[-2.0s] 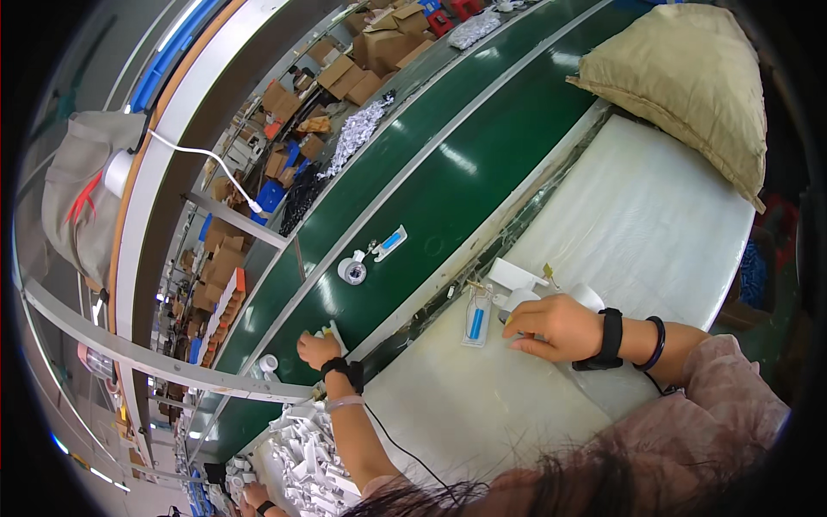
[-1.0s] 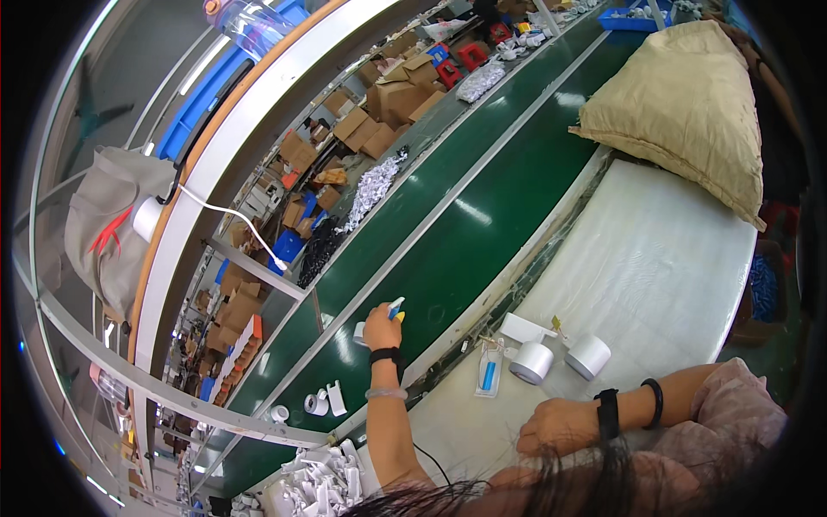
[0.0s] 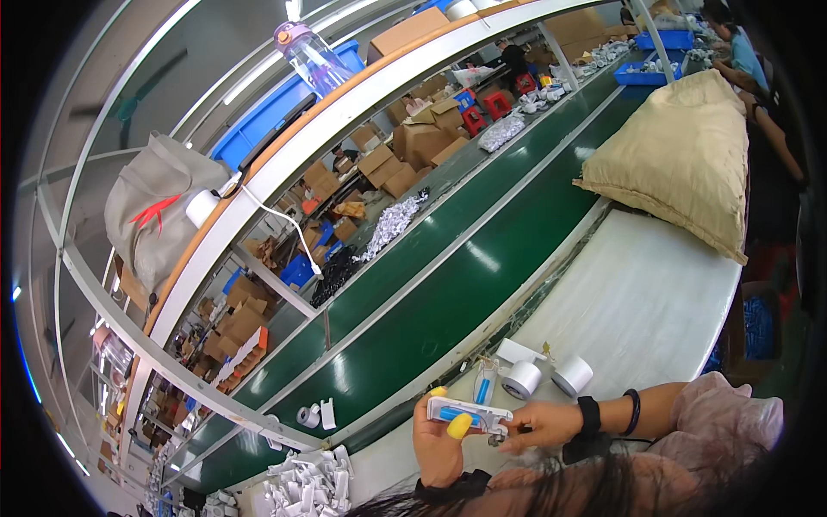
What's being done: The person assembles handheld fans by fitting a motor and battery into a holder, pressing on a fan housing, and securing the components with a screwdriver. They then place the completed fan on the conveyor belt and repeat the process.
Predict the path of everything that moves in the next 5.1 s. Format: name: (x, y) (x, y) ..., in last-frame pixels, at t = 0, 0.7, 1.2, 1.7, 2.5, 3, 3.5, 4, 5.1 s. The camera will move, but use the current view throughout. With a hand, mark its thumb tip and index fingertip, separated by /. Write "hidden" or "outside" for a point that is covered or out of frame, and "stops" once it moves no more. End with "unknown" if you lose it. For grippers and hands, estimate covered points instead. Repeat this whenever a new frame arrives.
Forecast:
white handheld fan with blue battery: (468, 416) (468, 409) (473, 410) (477, 405) (488, 398) (489, 397) (490, 399) (493, 397) (383, 373)
left hand: (463, 416)/(441, 393) (481, 413)/(475, 399) (487, 418)/(481, 394) (488, 409)/(489, 395) (503, 420)/(502, 404) (502, 421)/(502, 405) unknown
right hand: (506, 449)/(500, 444) (511, 410)/(509, 402) (514, 405)/(508, 396) (515, 406)/(511, 400) (518, 412)/(512, 406) stops

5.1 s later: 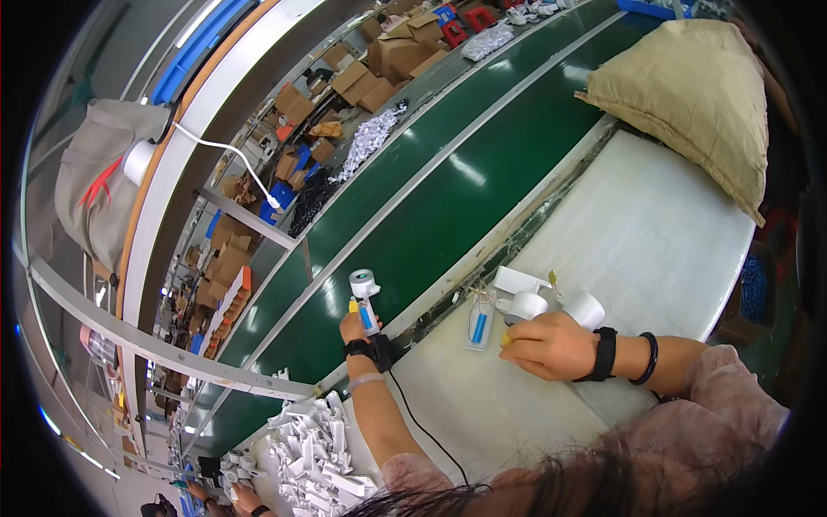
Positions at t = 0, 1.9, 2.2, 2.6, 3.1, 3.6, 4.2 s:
white handheld fan with blue battery: (366, 310) (349, 298) (346, 303) (342, 320) (333, 323) (347, 356) (347, 356)
left hand: (351, 305)/(361, 305) (360, 270)/(361, 280) (349, 282)/(349, 291) (343, 302)/(343, 312) (338, 323)/(338, 329) (365, 292)/(359, 281) (491, 338)/(477, 314)
right hand: (519, 358)/(511, 353) (513, 369)/(515, 358) (513, 369)/(514, 365) (507, 379)/(504, 372) (510, 374)/(503, 371) (515, 377)/(508, 374) (513, 339)/(496, 316)

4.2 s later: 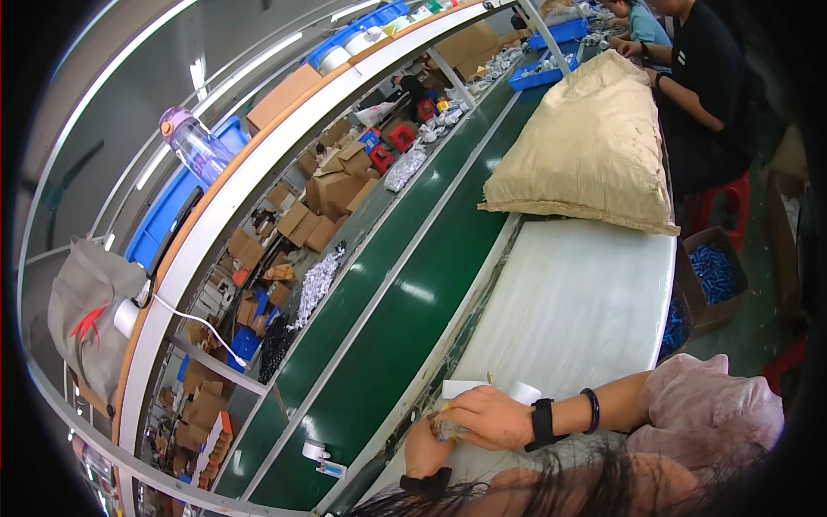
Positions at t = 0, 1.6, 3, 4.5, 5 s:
white handheld fan with blue battery: (446, 429) (453, 476) (453, 474) stops
left hand: (456, 438)/(438, 422) (470, 471)/(459, 459) (454, 466)/(454, 450) (461, 474)/(455, 455) (464, 471)/(457, 456)
right hand: (466, 434)/(443, 420) (473, 476)/(463, 474) (477, 459)/(465, 457) stops

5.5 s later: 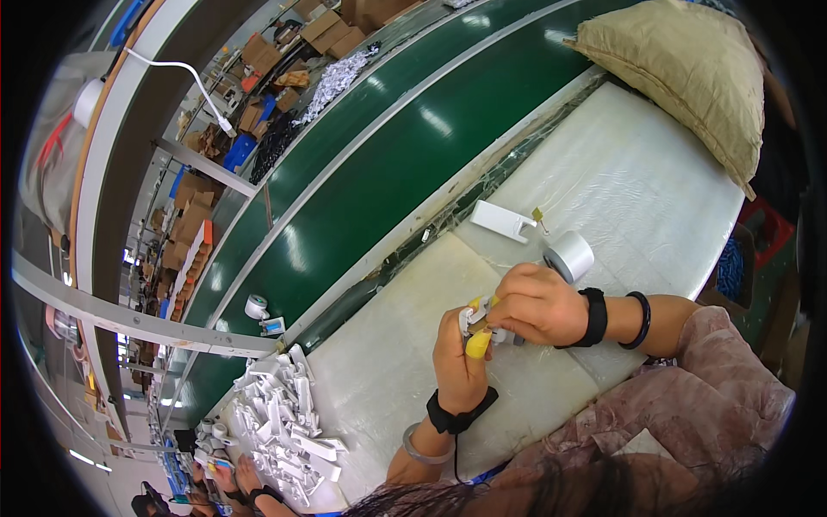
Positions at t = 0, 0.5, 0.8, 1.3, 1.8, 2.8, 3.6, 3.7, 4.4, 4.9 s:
left hand: (478, 326)/(480, 312) (485, 326)/(481, 309) (484, 326)/(483, 311) (483, 327)/(483, 312) (488, 328)/(486, 309) (502, 333)/(471, 301) stops

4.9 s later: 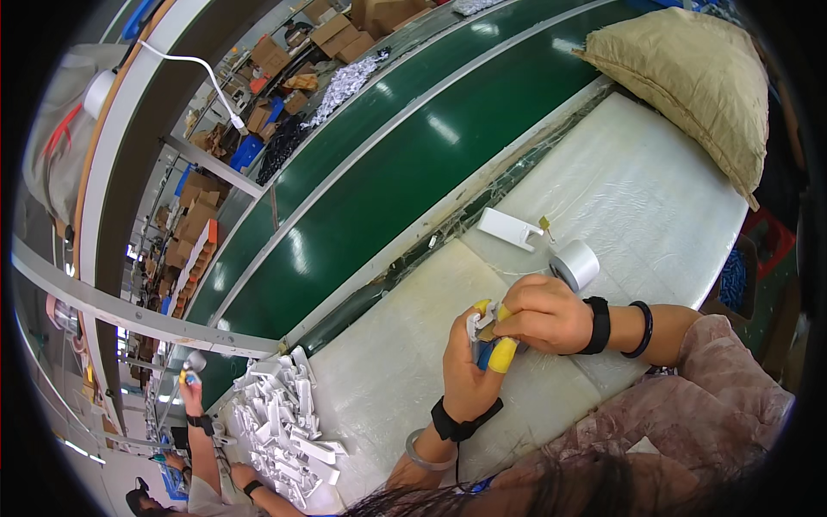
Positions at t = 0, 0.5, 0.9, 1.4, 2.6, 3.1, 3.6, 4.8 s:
white handheld fan with blue battery: (483, 335) (484, 334) (482, 333) (483, 331) (487, 334) (487, 331) (483, 337) (462, 330)
right hand: (509, 335)/(501, 329) (507, 337)/(500, 329) (509, 334)/(500, 328) (510, 332)/(499, 327) (507, 334)/(505, 327) (508, 332)/(506, 325) (504, 331)/(501, 320) (509, 323)/(493, 266)

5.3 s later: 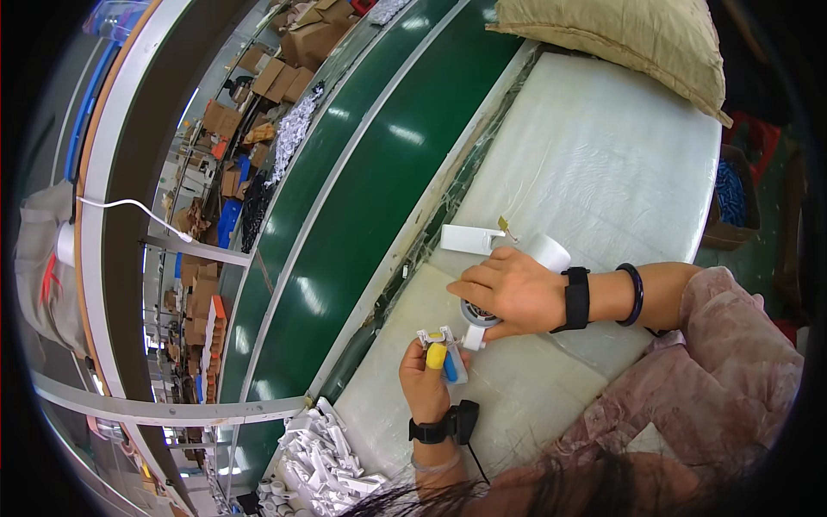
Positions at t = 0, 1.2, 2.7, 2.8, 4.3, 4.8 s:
white handheld fan with blue battery: (447, 357) (451, 355) (328, 302) (318, 298) stops
white handheld fan assembly: (470, 239) (470, 239) (475, 235) (474, 236) (519, 353) (526, 352)
left hand: (441, 344)/(442, 337) (453, 347)/(450, 341) (342, 310)/(324, 308) (363, 301)/(342, 293) (522, 367)/(511, 351) (526, 366)/(512, 354)
right hand: (493, 337)/(457, 291) (498, 334)/(466, 295) (508, 257)/(506, 227) (507, 258)/(505, 226) (528, 339)/(517, 332) (534, 331)/(532, 327)

